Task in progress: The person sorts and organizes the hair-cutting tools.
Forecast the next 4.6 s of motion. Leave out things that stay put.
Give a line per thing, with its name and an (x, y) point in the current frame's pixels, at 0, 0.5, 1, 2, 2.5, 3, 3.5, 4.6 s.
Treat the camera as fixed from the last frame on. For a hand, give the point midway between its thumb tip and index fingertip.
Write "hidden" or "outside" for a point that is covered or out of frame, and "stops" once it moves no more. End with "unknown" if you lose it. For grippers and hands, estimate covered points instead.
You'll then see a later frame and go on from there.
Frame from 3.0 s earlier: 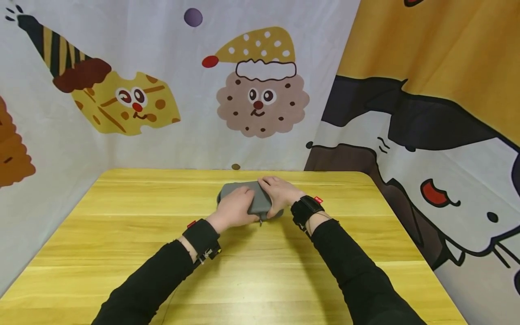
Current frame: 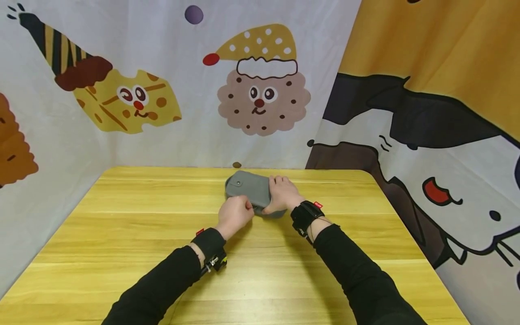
gray zippered case: (255, 194) (255, 194) (255, 194) (257, 194) (256, 194) (256, 194) (260, 198) (266, 202)
left hand: (250, 212) (251, 212) (249, 212) (230, 208) (218, 200) (217, 198) (222, 209) (235, 222)

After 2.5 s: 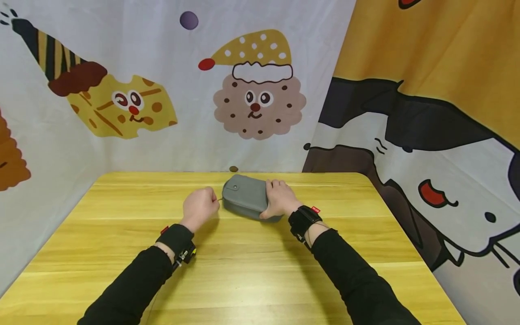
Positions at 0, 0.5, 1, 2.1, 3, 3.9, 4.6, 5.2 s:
gray zippered case: (253, 198) (253, 198) (257, 202) (263, 206) stops
left hand: (214, 204) (214, 202) (218, 213) (232, 226) (233, 226) (227, 223) (221, 202) (224, 196)

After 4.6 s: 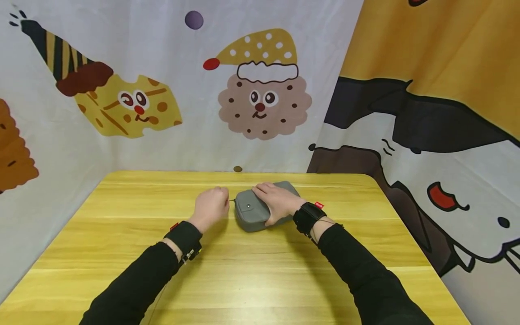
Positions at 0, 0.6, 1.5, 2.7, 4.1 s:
left hand: (225, 202) (228, 196) (236, 189) (232, 182) unknown

